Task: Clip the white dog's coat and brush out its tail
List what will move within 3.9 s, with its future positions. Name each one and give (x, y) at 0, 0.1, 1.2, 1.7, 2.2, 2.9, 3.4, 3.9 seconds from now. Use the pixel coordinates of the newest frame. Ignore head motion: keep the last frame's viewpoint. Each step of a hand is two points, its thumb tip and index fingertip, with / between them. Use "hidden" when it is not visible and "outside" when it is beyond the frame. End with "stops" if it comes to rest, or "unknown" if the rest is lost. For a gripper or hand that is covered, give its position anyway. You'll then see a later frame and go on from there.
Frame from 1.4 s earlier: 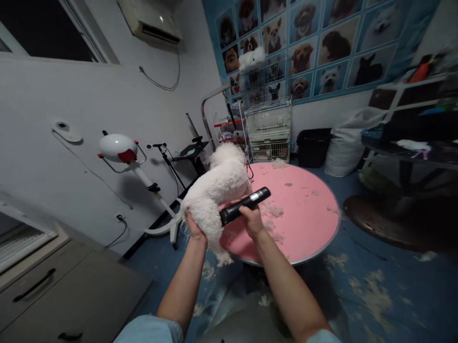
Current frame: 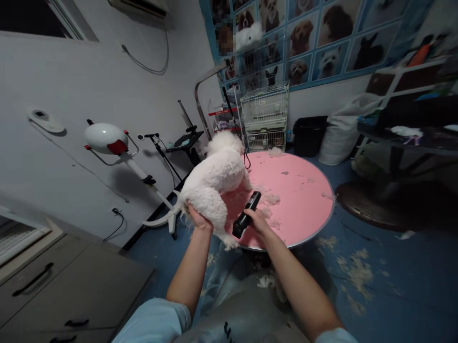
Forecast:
white fluffy dog: (215, 175) (217, 174) (230, 182) (237, 183) (241, 190) (241, 190) (235, 187) (236, 185)
black electric hair clipper: (247, 213) (249, 215) (300, 299) (238, 232) (241, 221) (245, 214) (241, 232) (249, 237)
left hand: (188, 200)/(201, 189) (193, 201)/(205, 193) (223, 190)/(229, 195) (231, 185)/(243, 193) (237, 187)/(245, 190) (238, 191)/(247, 192) (231, 192)/(236, 194) (227, 194)/(231, 195)
right hand: (244, 211)/(243, 213) (250, 209)/(251, 210) (279, 285)/(293, 279) (241, 232)/(243, 218) (240, 223)/(242, 211) (248, 224)/(250, 211) (250, 237)/(252, 223) (256, 251)/(256, 238)

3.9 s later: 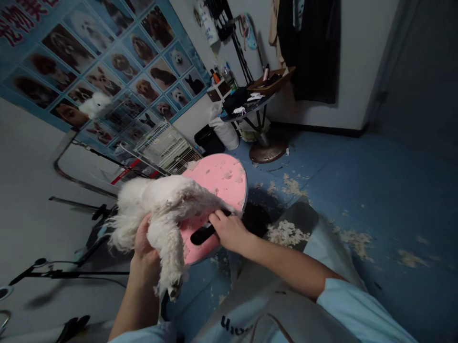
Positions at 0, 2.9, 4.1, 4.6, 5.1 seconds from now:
white fluffy dog: (159, 204) hidden hidden (160, 194) (162, 196)
red-handled slicker brush: hidden hidden hidden (204, 151) (164, 151)

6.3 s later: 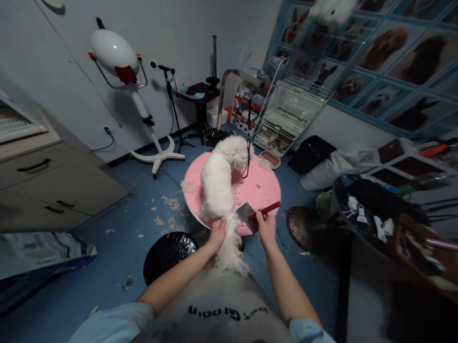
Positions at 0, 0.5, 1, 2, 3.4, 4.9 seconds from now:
red-handled slicker brush: (255, 214) (265, 213) (265, 211) (262, 219) (280, 211) hidden
left hand: (226, 217)/(225, 227) (226, 215)/(226, 225) (229, 216)/(225, 227) (230, 216)/(229, 225) (232, 217)/(231, 225) (232, 233)/(230, 228)
right hand: (253, 212)/(254, 213) (259, 211)/(260, 212) (265, 207)/(266, 210) (262, 213)/(264, 214) (271, 209)/(272, 210) unknown

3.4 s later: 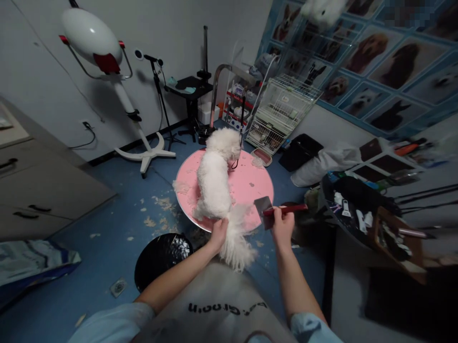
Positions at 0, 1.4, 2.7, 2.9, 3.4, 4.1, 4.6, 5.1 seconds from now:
red-handled slicker brush: (276, 211) hidden (226, 218) (244, 199) (245, 198) (247, 200) (243, 211) (238, 223)
left hand: (228, 218)/(227, 227) (228, 235)/(226, 230) (225, 233)/(224, 229) (226, 233)/(224, 229) (225, 234)/(223, 230) (226, 233)/(224, 228) (222, 226)/(221, 232) (223, 225)/(220, 233)

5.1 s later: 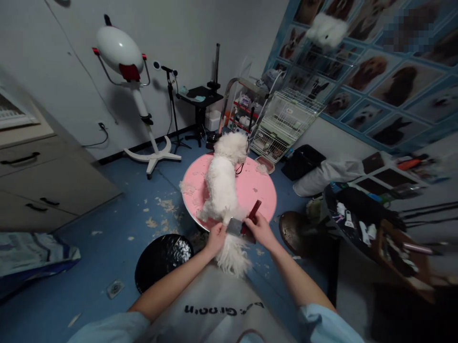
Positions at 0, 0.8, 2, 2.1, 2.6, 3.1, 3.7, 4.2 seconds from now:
red-handled slicker brush: (244, 223) (269, 210) (266, 222) (257, 227) (278, 228) (264, 214) (278, 208) (251, 210)
left hand: (229, 225)/(225, 233) (230, 226)/(226, 233) (234, 229)/(234, 231) (234, 229)/(234, 231) (234, 231)/(234, 232) (234, 231)/(232, 233) (231, 234)/(230, 235) (225, 235)/(222, 239)
right hand: (256, 210)/(259, 209) (266, 207)/(267, 206) (268, 218)/(270, 218) (264, 221)/(266, 222) (273, 223)/(274, 224) (261, 212)/(263, 212) (269, 204)/(269, 206) (256, 202)/(257, 205)

